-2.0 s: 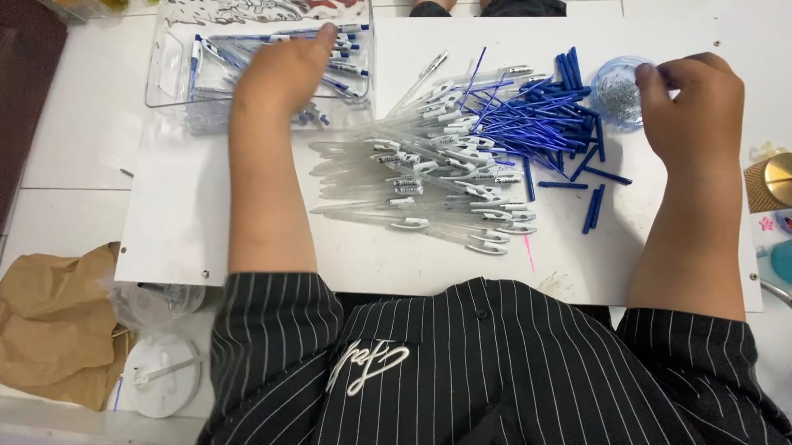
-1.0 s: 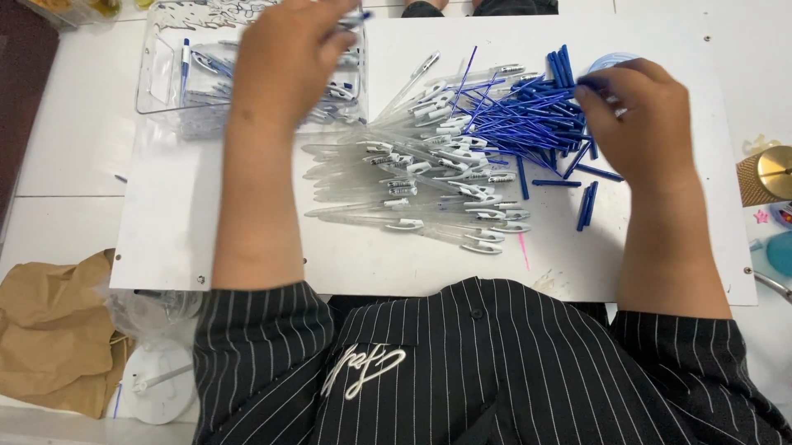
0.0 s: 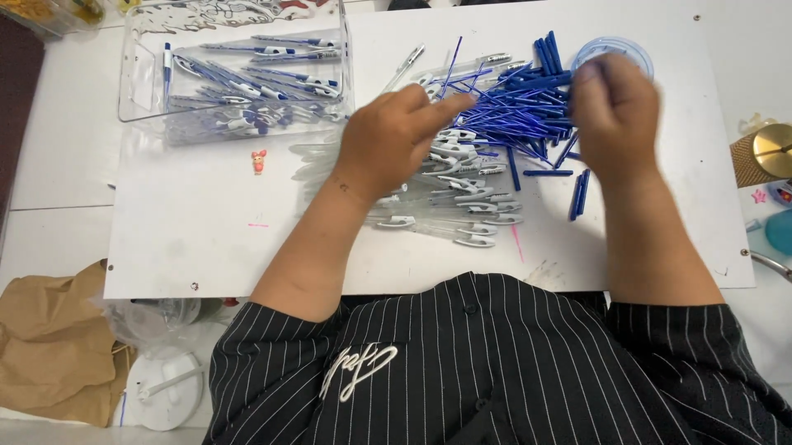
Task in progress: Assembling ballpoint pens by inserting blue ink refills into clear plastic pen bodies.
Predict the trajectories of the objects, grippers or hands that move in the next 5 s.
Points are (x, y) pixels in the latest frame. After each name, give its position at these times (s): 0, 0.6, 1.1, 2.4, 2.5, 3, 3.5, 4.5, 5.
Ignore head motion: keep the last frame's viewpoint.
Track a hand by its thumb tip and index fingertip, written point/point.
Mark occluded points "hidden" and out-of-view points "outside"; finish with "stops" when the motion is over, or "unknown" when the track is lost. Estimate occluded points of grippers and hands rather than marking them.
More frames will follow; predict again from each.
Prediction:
clear pen with white clip: (427, 116) (432, 123) (417, 110) (403, 113) (405, 115) hidden hidden hidden hidden
clear pen with white clip: hidden hidden hidden hidden hidden (313, 53) (309, 51) (448, 134) (449, 132)
left hand: (430, 116)/(468, 99) (435, 125)/(476, 112) (411, 115)/(446, 98) (422, 128)/(419, 112) (426, 133)/(412, 124) (314, 39)/(308, 32) (292, 71)/(303, 59) (450, 136)/(457, 118) (440, 138)/(486, 120)
right hand: (586, 75)/(577, 97) (520, 111)/(525, 91) (554, 100)/(549, 91) (562, 82)/(567, 74) (590, 67)/(595, 66) (618, 61)/(620, 59) (605, 65)/(606, 60) (494, 126)/(487, 125) (506, 122)/(494, 141)

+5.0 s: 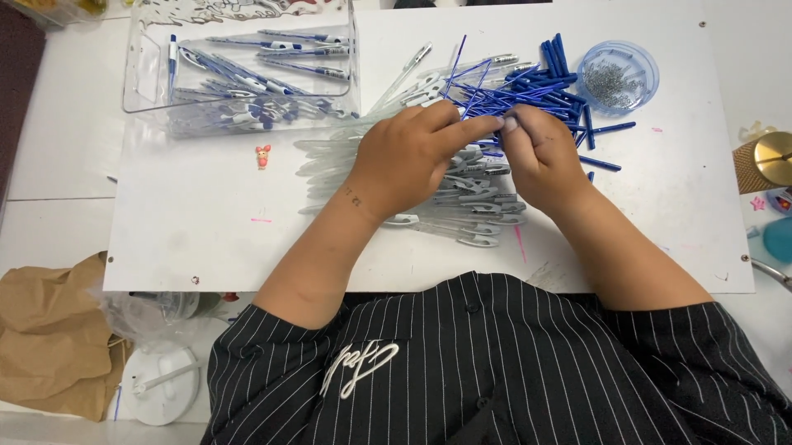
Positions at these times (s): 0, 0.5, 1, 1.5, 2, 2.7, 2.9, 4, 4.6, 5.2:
clear pen with white clip: (455, 132) (430, 123) (440, 126) (419, 107) (431, 122) (433, 115) (415, 118) hidden hidden hidden
clear pen with white clip: (304, 35) (304, 35) (304, 35) (304, 35) (304, 35) (304, 35) (304, 35) (302, 6) (452, 131) (454, 132)
left hand: (448, 138)/(494, 121) (420, 133)/(469, 108) (429, 136)/(482, 113) (397, 120)/(452, 96) (431, 110)/(467, 121) (439, 108)/(464, 115) (419, 134)/(436, 119) (285, 23)/(291, 15) (447, 141)/(473, 120) (447, 143)/(494, 118)
right hand: (513, 124)/(500, 143) (603, 76)/(593, 102) (518, 127)/(514, 99) (573, 108)/(567, 95) (496, 154)/(499, 109) (488, 131)/(494, 127) (573, 81)/(575, 75) (634, 51)/(644, 30) (507, 126)/(502, 117) (525, 104)/(534, 129)

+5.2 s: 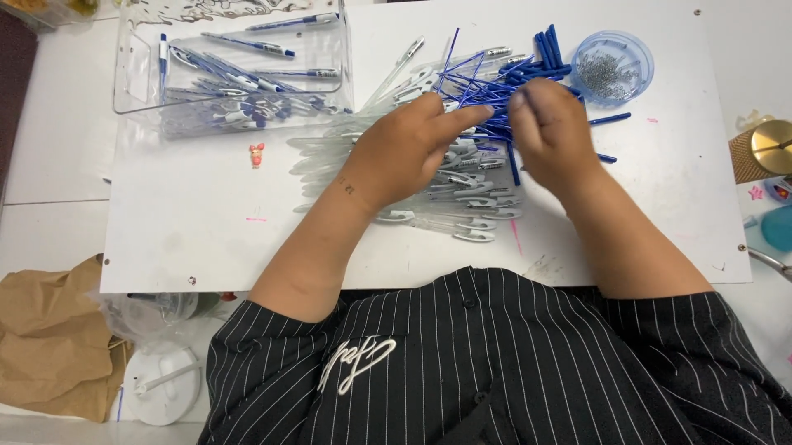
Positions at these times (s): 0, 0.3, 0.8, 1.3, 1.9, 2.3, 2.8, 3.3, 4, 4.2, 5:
clear pen with white clip: (445, 126) (423, 109) (427, 111) (429, 116) (416, 86) (408, 83) (440, 117) (405, 103) hidden hidden hidden
clear pen with white clip: (293, 22) (293, 22) (293, 22) (293, 22) (293, 22) (293, 22) (293, 22) (293, 22) (293, 22) (305, 22) (410, 87)
dark blue pen plunger: (510, 104) (564, 66) hidden hidden hidden hidden hidden hidden hidden hidden hidden
thin blue ink refill: hidden hidden hidden hidden (499, 84) (519, 84) hidden hidden hidden hidden hidden
left hand: (440, 138)/(487, 111) (421, 130)/(462, 105) (417, 101)/(459, 112) (440, 101)/(459, 126) (398, 91)/(463, 83) (401, 88)/(451, 84) (441, 112)/(478, 122) (418, 125)/(444, 104) (290, 17)/(284, 17) (295, 42)/(304, 15) (410, 102)/(412, 100)
right hand: (518, 97)/(528, 122) (602, 62)/(612, 91) (521, 99)/(533, 71) (475, 133)/(478, 126) (537, 87)/(529, 86) (555, 93)/(556, 76) (481, 140)/(500, 138) (581, 57)/(577, 53) (621, 45)/(632, 36) (607, 55)/(614, 41) (514, 107)/(510, 84)

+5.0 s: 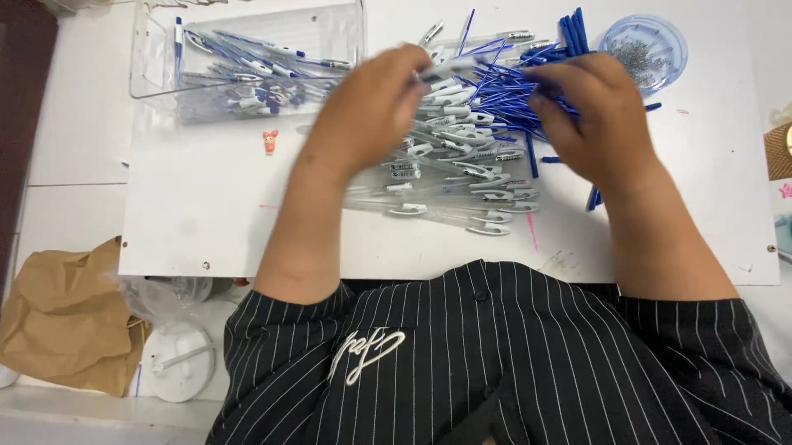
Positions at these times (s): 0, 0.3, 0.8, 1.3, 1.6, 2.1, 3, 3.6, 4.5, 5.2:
clear pen with white clip: (427, 75) (472, 112) (455, 119) (433, 105) (444, 100) (428, 81) (444, 96) (474, 120) hidden hidden
left hand: (425, 91)/(428, 89) (461, 123)/(470, 108) (438, 133)/(498, 109) (430, 121)/(468, 91) (436, 103)/(479, 107) (402, 90)/(480, 70) (445, 105)/(460, 85) (471, 122)/(484, 112) (397, 59)/(399, 37) (248, 26)/(180, 14)
right hand: (535, 97)/(531, 72) (530, 111)/(525, 110) (533, 103)/(525, 119) (586, 85)/(578, 61) (495, 131)/(501, 99) (568, 75)/(559, 65) (569, 85)/(558, 73) (501, 130)/(506, 117) (640, 48)/(659, 38) (661, 26)/(682, 13)

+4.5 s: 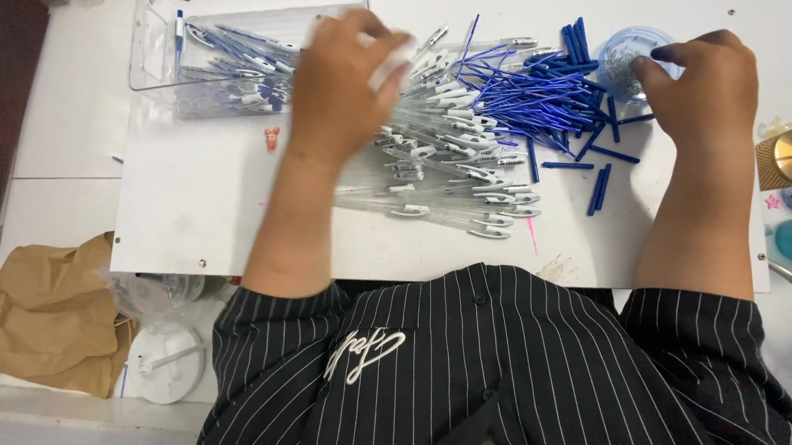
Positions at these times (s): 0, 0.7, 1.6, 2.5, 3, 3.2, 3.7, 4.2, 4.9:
clear pen with white clip: (178, 42) hidden (401, 9) (500, 127) (483, 119) (464, 98) (458, 90) (468, 105) (450, 97)
dark blue pen plunger: hidden hidden hidden hidden (536, 101) (593, 71) hidden hidden hidden
left hand: (405, 60)/(408, 38) (251, 22)/(182, 7) (392, 24)/outside (484, 146)/(509, 121) (463, 137)/(515, 104) (453, 117)/(502, 87) (433, 114)/(490, 86) (448, 123)/(495, 103) (460, 100)/(487, 111)
right hand: (639, 59)/(658, 50) (661, 38)/(681, 27) (602, 60)/(594, 56) (541, 108)/(542, 110) (557, 86)/(575, 124) (626, 49)/(629, 93) (595, 86)/(598, 85) (525, 116)/(520, 106) (499, 135)/(502, 123)

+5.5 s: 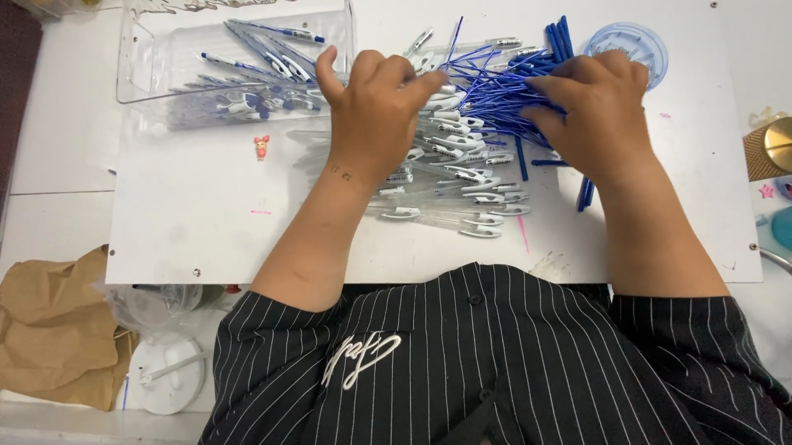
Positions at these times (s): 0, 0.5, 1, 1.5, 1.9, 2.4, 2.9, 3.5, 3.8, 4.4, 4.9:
clear pen with white clip: (402, 84) (426, 91) (418, 100) (418, 109) hidden hidden hidden hidden hidden hidden hidden
clear pen with white clip: (280, 30) (280, 30) (280, 30) (280, 30) (280, 30) (280, 30) (287, 34) (293, 38) (332, 56) (454, 112) (463, 122)
left hand: (405, 90)/(443, 82) (465, 99)/(474, 114) (431, 120)/(455, 103) (454, 124)/(445, 114) (457, 111)/(452, 114) (473, 125)/(468, 122) (303, 10)/(294, 2) (296, 39)/(298, 34) unknown
right hand: (524, 109)/(531, 81) (484, 126)/(488, 118) (513, 105)/(517, 94) (517, 99)/(521, 91) (506, 102)/(509, 99) (486, 121)/(488, 116) (640, 43)/(635, 27) (622, 46)/(622, 38) (598, 47)/(599, 34) (514, 108)/(507, 101) (529, 112)/(520, 119)

